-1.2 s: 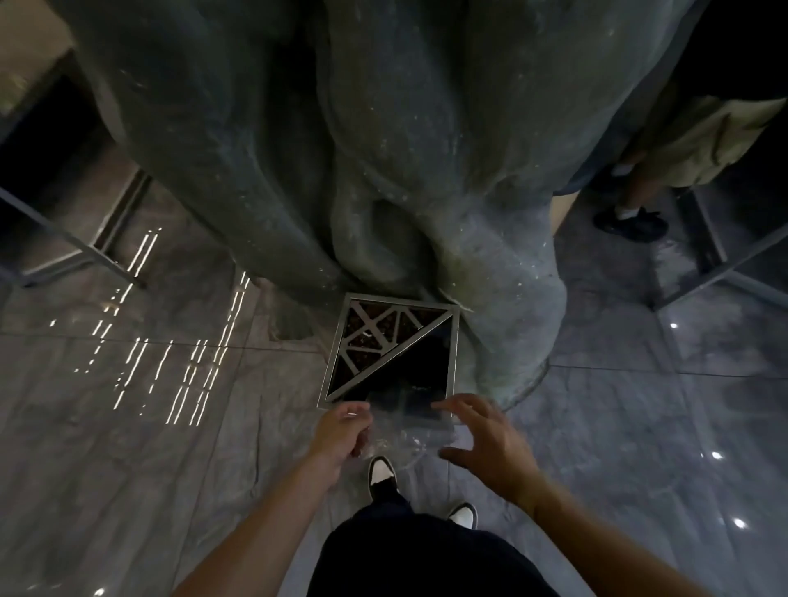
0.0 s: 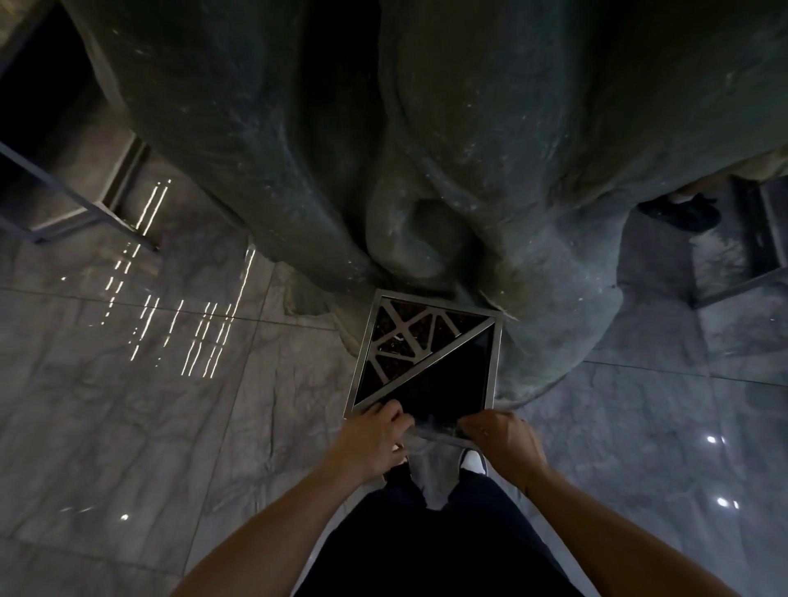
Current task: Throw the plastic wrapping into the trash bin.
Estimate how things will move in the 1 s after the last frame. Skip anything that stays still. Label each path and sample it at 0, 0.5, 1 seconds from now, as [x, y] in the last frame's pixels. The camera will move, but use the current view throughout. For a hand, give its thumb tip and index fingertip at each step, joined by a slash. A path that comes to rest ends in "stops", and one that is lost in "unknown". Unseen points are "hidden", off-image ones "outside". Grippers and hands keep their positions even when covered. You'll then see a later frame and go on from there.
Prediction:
clear plastic wrapping: [435, 432] [434, 426] [408, 416]
left hand: [410, 442]/[409, 420] [386, 429]/[396, 413] [371, 438]/[374, 413]
right hand: [470, 423]/[462, 425] [460, 436]/[452, 414] [455, 450]/[451, 413]

